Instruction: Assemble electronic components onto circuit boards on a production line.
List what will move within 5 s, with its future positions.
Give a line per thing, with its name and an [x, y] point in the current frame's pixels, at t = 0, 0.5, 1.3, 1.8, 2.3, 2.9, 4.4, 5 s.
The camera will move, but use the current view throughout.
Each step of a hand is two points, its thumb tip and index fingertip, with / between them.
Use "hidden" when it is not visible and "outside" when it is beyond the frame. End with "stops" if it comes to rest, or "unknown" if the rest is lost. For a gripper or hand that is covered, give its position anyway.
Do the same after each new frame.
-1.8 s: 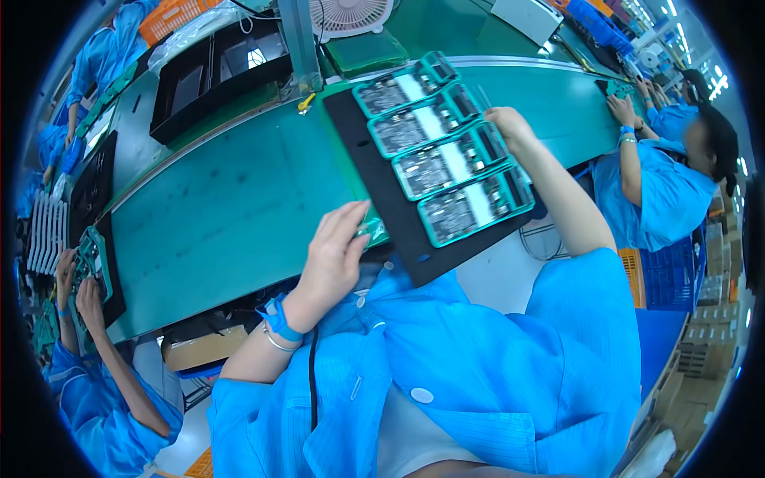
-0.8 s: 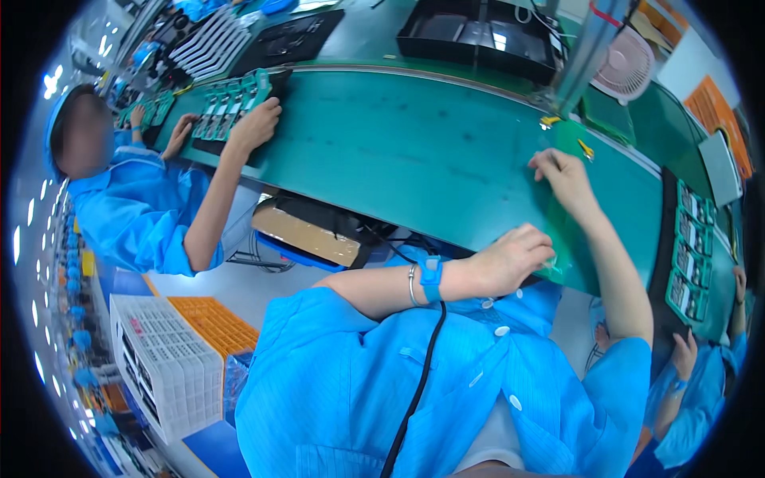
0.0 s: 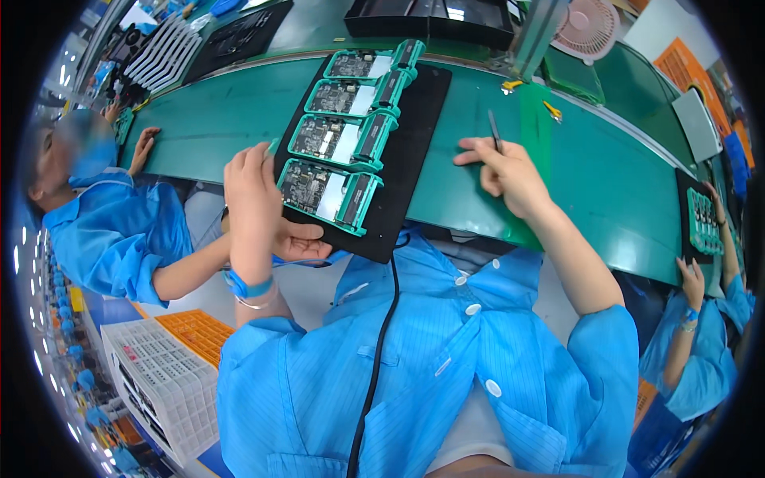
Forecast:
black metal tweezers: [495, 134] [455, 100] [483, 128] [384, 41] [381, 37] [380, 41] [372, 57] [370, 68]
green plastic pry tool: [271, 148] [260, 166] [285, 165] [349, 40] [351, 42] [353, 43] [334, 68] [336, 73]
left hand: [270, 161]/[272, 144] [287, 169]/[294, 156] [292, 172]/[293, 151] [339, 42]/[343, 35] [343, 44]/[343, 41] [345, 45]/[344, 42] [327, 69]/[326, 65] [326, 76]/[326, 72]
right hand: [479, 138]/[466, 143] [427, 108]/[435, 118] [459, 132]/[464, 135] [395, 41]/[407, 40] [382, 35]/[402, 32] [382, 40]/[400, 35] [366, 60]/[384, 50] [369, 71]/[388, 63]

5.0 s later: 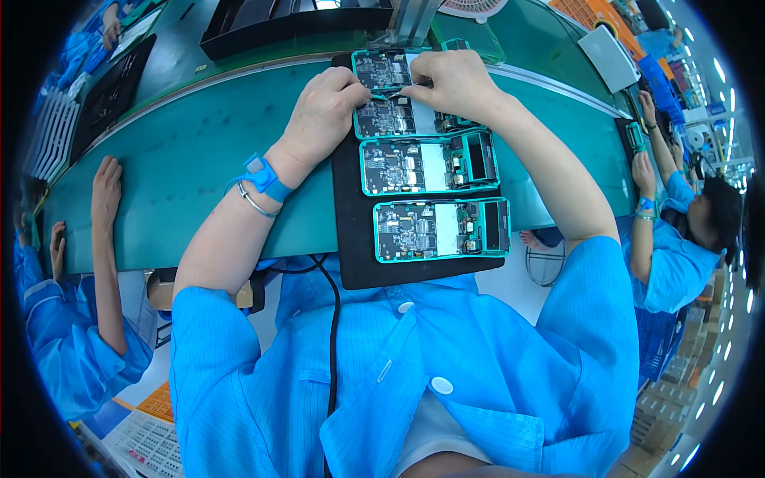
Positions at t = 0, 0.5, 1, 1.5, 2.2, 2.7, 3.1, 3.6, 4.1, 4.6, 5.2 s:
black metal tweezers: [406, 88] [405, 88] [404, 89] [421, 125] [416, 133] [416, 133] [416, 134] [437, 163] [427, 191] [427, 193] [423, 196]
green plastic pry tool: [374, 96] [375, 96] [376, 99] [383, 132] [384, 138] [385, 142] [385, 143] [386, 180] [396, 198] stops
left hand: [358, 99]/[362, 95] [357, 98]/[364, 94] [358, 101]/[366, 97] [367, 137]/[368, 133] unknown
right hand: [407, 92]/[427, 82] [404, 90]/[422, 79] [404, 91]/[422, 80] [423, 126]/[442, 115] [416, 135]/[434, 126] [416, 134]/[430, 123] [417, 135]/[431, 125] [434, 167]/[451, 156] [433, 195]/[452, 184] [432, 197]/[448, 185] [432, 204]/[442, 188]

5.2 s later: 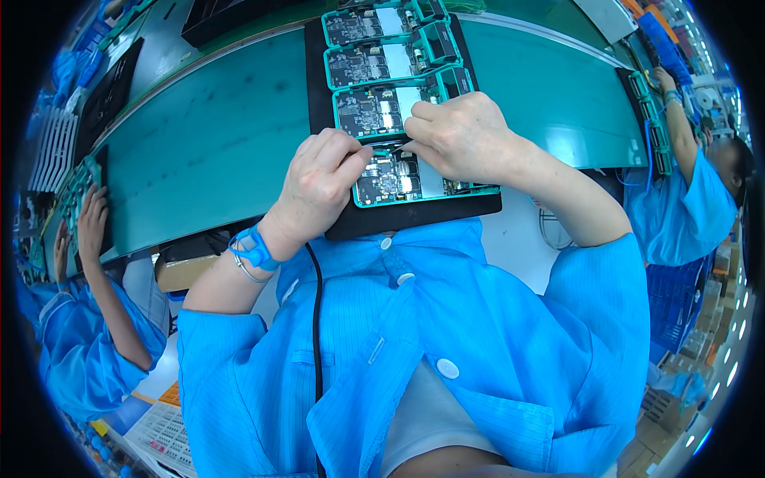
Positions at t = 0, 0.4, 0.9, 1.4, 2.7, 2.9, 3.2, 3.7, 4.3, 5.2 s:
black tray with four teal circuit-board housings: [398, 108] [398, 108] [406, 107] [458, 85] [273, 93] stops
black metal tweezers: [404, 145] [411, 134] [483, 64] hidden [214, 82] [214, 83] [214, 85] [197, 98] [190, 104] [182, 112]
green plastic pry tool: [377, 151] [376, 154] [303, 109] [238, 145] [240, 130] [237, 127] [236, 134] [226, 146] stops
left hand: [352, 166]/[366, 154] [344, 158]/[358, 149] [311, 132]/[311, 96] [241, 160]/[244, 134] [239, 143]/[241, 139] [235, 140]/[237, 140] [234, 146]/[237, 146] [221, 155]/[225, 151] stops
right hand: [414, 151]/[422, 134] [427, 131]/[442, 117] [466, 79]/[471, 78] [541, 74]/[549, 76] [202, 92]/[211, 100] unknown

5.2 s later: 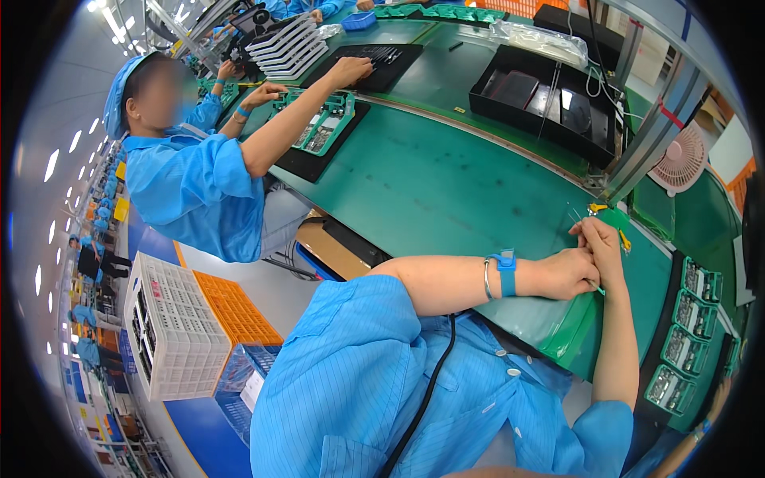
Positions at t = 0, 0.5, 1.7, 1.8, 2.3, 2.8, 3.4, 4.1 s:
green plastic pry tool: [596, 288] [596, 288] [595, 287] [596, 287] [426, 430] outside hidden hidden
left hand: [588, 289]/[590, 289] [588, 289]/[590, 289] [586, 289]/[589, 289] [588, 288]/[591, 288] [601, 337]/[633, 334] [598, 382]/[628, 375] [369, 422]/[399, 435] [179, 204]/[178, 198]

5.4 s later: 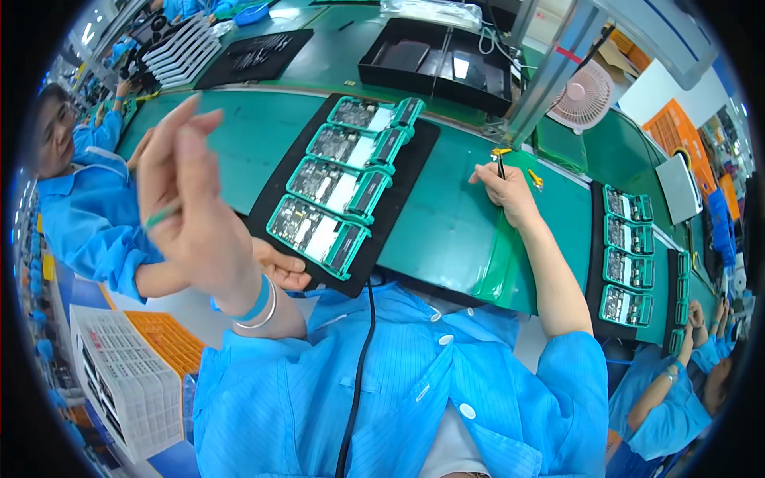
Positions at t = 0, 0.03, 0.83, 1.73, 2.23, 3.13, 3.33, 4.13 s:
black tray with four teal circuit-board housings: [343, 185] [343, 185] [351, 184] [360, 191] stops
black metal tweezers: [500, 166] [496, 167] [445, 158] [470, 189] [390, 100] stops
green plastic pry tool: [163, 215] [176, 205] [259, 194] [309, 134] [360, 97] [363, 102] [362, 102] hidden
left hand: [186, 137]/[182, 108] [205, 137]/[204, 111] [278, 205]/[282, 199] [303, 151]/[306, 139] [354, 96]/[355, 92] [354, 103]/[353, 102] stops
right hand: [478, 168]/[474, 182] [474, 170]/[469, 184] [417, 167]/[422, 173] [466, 178]/[466, 179] [397, 103]/[408, 102] [389, 104]/[406, 101] stops

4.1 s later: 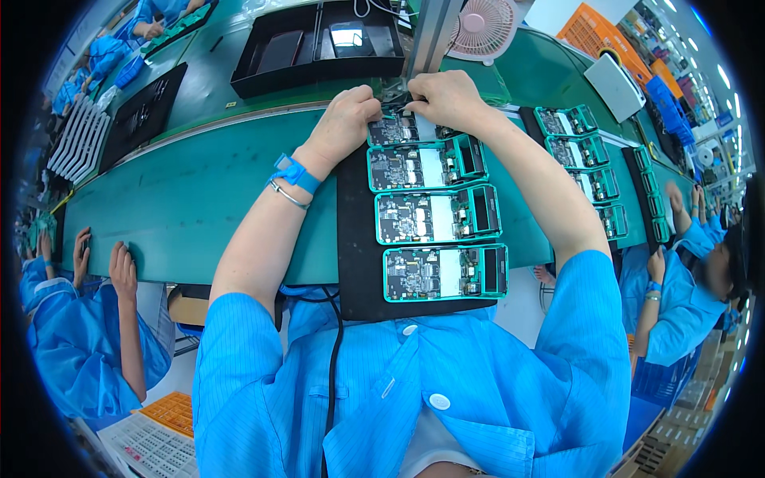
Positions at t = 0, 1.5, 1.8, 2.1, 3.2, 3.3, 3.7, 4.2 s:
black metal tweezers: [404, 104] [416, 144] [416, 145] [417, 146] [420, 188] stops
green plastic pry tool: hidden hidden [394, 150] [396, 152] [397, 193] stops
right hand: [409, 106]/[424, 97] [421, 143]/[435, 134] [420, 145]/[435, 135] [420, 145]/[437, 136] [427, 184]/[442, 176] [426, 187]/[442, 179] unknown

